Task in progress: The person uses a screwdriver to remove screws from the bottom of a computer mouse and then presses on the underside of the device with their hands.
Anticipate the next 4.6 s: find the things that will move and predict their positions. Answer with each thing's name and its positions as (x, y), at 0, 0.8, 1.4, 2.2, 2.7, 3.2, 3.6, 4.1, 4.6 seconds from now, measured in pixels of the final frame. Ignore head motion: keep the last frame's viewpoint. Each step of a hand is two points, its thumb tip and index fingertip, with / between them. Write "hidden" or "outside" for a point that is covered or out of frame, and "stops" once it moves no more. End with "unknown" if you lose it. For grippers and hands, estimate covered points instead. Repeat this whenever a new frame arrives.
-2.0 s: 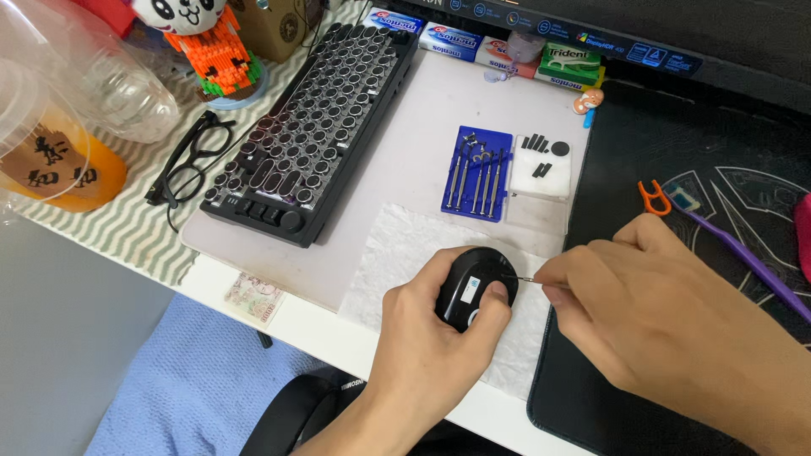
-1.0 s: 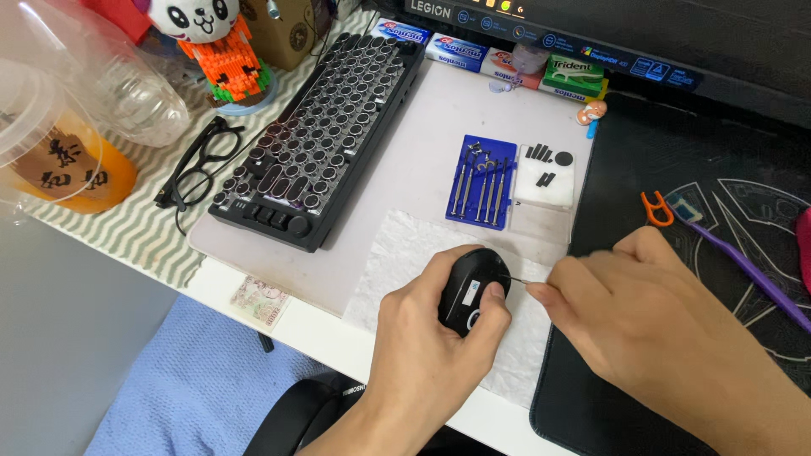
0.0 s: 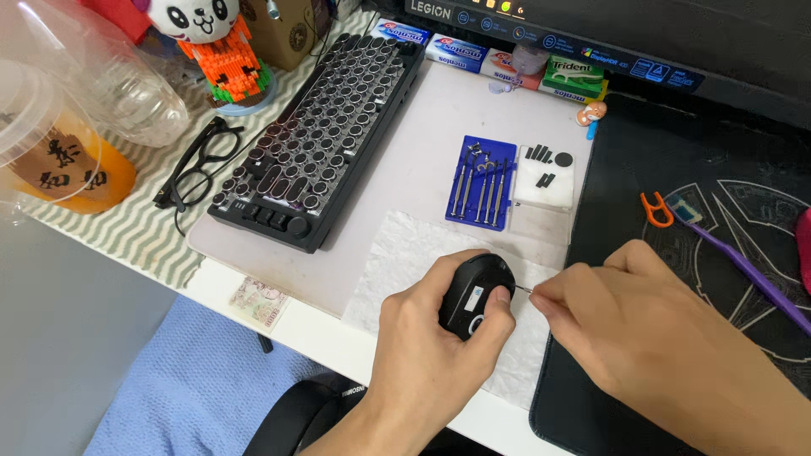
black computer mouse: (478, 296) (483, 321) (494, 335) (499, 341) (497, 341) stops
small silver precision screwdriver: (526, 290) (559, 294) (602, 303) (607, 313) (606, 310) (589, 308) (586, 308) (582, 311) (576, 314)
left hand: (501, 295)/(496, 268) (505, 292)/(503, 286) (514, 300)/(516, 299) (521, 313)/(526, 308) (522, 307)/(522, 307) (522, 310)/(527, 308) (519, 311)/(522, 307) (514, 304)/(519, 308) (514, 302)/(521, 309)
right hand: (554, 317)/(543, 290) (555, 322)/(549, 290) (593, 309)/(569, 298) (596, 309)/(575, 300) (596, 312)/(574, 299) (569, 315)/(557, 297) (564, 314)/(557, 296) (560, 318)/(555, 306) (558, 316)/(553, 312)

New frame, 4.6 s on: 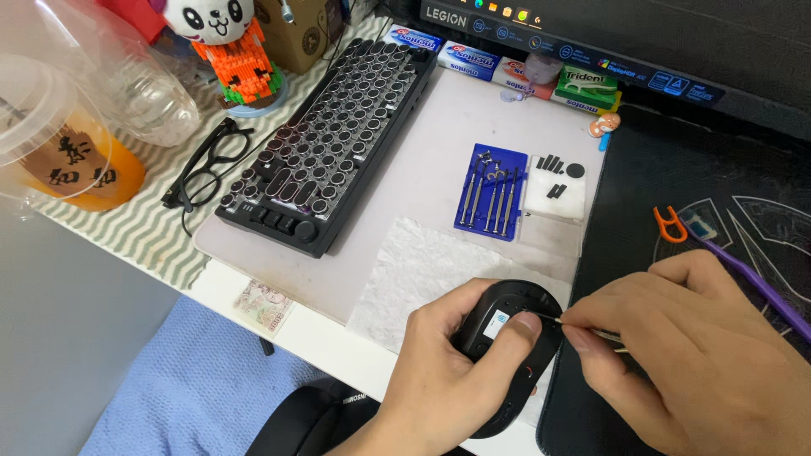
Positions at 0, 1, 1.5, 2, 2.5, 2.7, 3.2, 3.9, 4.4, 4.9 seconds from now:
black computer mouse: (508, 350) (508, 348) (507, 329) (496, 350) (480, 328) (481, 330) (500, 334) (499, 340) (479, 327) (483, 323)
small silver precision screwdriver: (596, 331) (593, 331) (553, 328) (668, 256) (647, 219) (640, 209) (638, 215) (640, 207) hidden hidden
left hand: (531, 316)/(537, 322) (529, 317)/(540, 325) (530, 327)/(541, 301) (523, 291)/(541, 261) (498, 294)/(523, 276) (489, 298)/(514, 284) (507, 300)/(525, 293) (509, 295)/(530, 295) (513, 276)/(535, 283) (488, 274)/(508, 272)
right hand: (577, 331)/(571, 328) (578, 331)/(570, 326) (568, 337)/(592, 354) (615, 272)/(610, 248) (611, 196)/(601, 180) (613, 206)/(601, 192) (630, 197)/(600, 220) (628, 198)/(594, 210) (562, 199)/(544, 204) (530, 219)/(526, 219)

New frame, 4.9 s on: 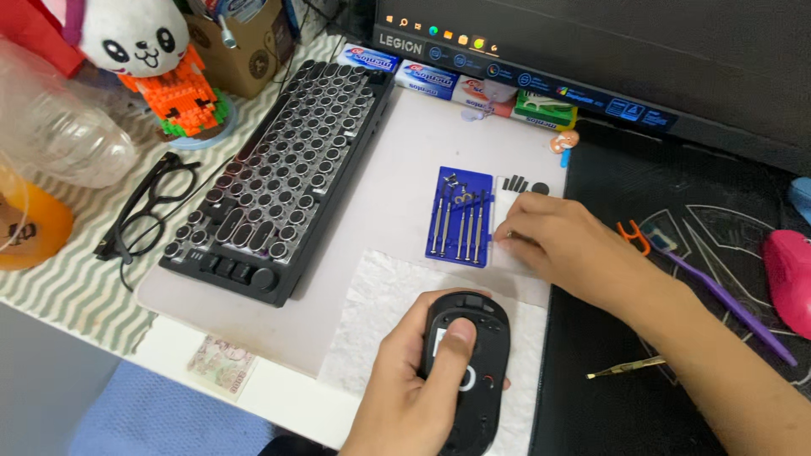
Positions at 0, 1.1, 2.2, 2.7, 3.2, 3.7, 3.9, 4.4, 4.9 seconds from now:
black computer mouse: (466, 370) (472, 398) (506, 417) (502, 418) (510, 424) (513, 422) (515, 420) (518, 418) (508, 436)
small silver precision screwdriver: hidden (605, 329) (616, 358) (622, 351) (626, 374) (598, 367) (598, 367) (592, 362) (597, 346)
left hand: (467, 318)/(487, 311) (475, 339)/(494, 348) (530, 399)/(525, 367) (527, 398)/(525, 367) (538, 413)/(534, 373) (541, 429)/(540, 380) (539, 431)/(541, 381) (542, 437)/(544, 377) (531, 419)/(538, 375)
right hand: (503, 244)/(498, 243) (561, 337)/(556, 335) (559, 368)/(554, 369) (573, 354)/(558, 354) (561, 376)/(563, 378) (540, 393)/(537, 388) (540, 398)/(534, 387) (541, 396)/(544, 391) (559, 379)/(548, 361)

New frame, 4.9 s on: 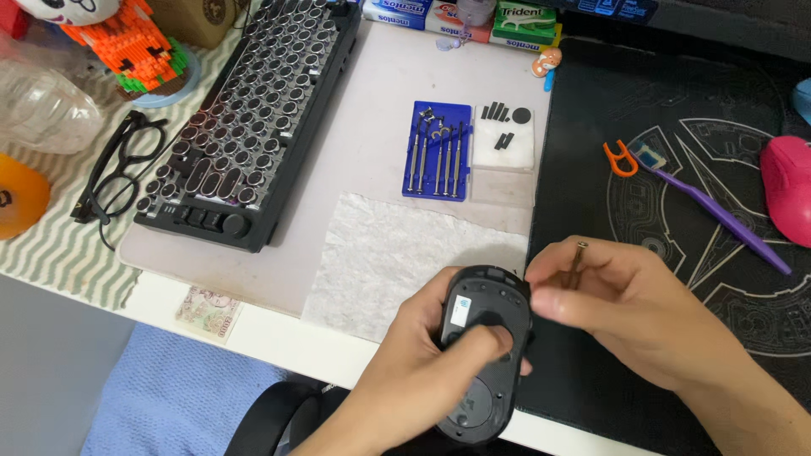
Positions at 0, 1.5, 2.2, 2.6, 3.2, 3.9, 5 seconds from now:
black computer mouse: (483, 352) (473, 355) (486, 352) (486, 352) (471, 356) (484, 356) (488, 336)
small silver precision screwdriver: (575, 263) (559, 257) (531, 324) (545, 336) (585, 244) (579, 290) (531, 311)
left hand: (504, 334)/(513, 295) (499, 328)/(506, 312) (513, 355)/(521, 326) (512, 360)/(527, 321) (467, 291)/(510, 301) (481, 299)/(517, 294) (504, 332)/(506, 303)
right hand: (538, 299)/(527, 284) (533, 269)/(533, 273) (504, 320)/(502, 316) (514, 326)/(491, 320) (579, 255)/(552, 242) (571, 287)/(581, 278) (530, 327)/(609, 337)

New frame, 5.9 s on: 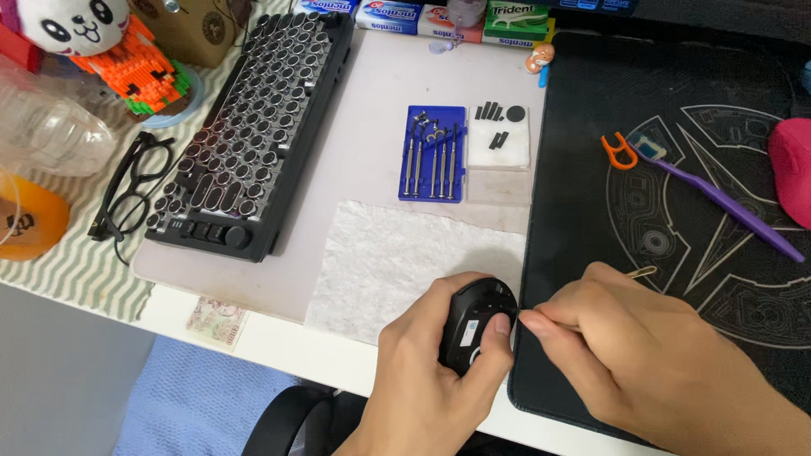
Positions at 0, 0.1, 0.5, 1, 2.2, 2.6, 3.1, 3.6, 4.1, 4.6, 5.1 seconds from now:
left hand: (501, 321)/(494, 288) (502, 320)/(497, 291) (490, 307)/(488, 289) (492, 312)/(490, 295) stops
right hand: (540, 329)/(558, 331) (540, 320)/(562, 337) (547, 306)/(529, 304) (542, 309)/(529, 318) (544, 305)/(536, 321) (545, 304)/(529, 321) (546, 299)/(539, 311) (547, 302)/(535, 321) (546, 303)/(539, 319) (544, 302)/(542, 310) (544, 306)/(531, 324)

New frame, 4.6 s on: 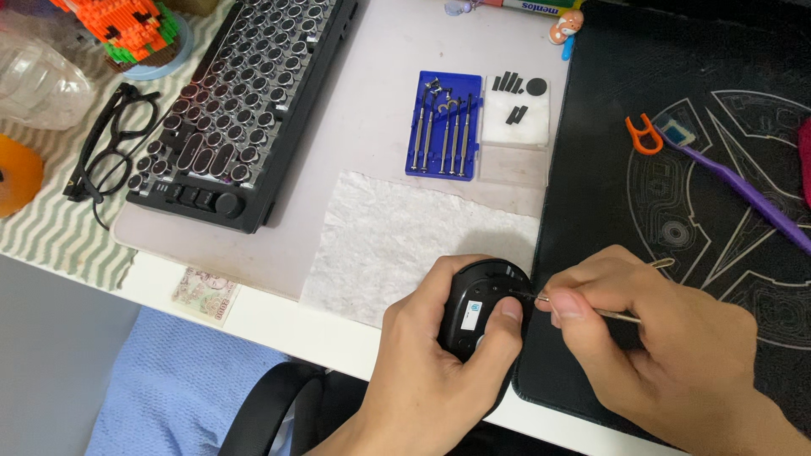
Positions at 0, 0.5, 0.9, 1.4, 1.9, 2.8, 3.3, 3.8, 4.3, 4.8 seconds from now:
right hand: (565, 290)/(561, 298) (566, 294)/(547, 312) (560, 297)/(545, 328) (560, 302)/(540, 317) (563, 299)/(553, 317) (566, 290)/(545, 315) (568, 296)/(547, 322) (569, 289)/(546, 316) stops

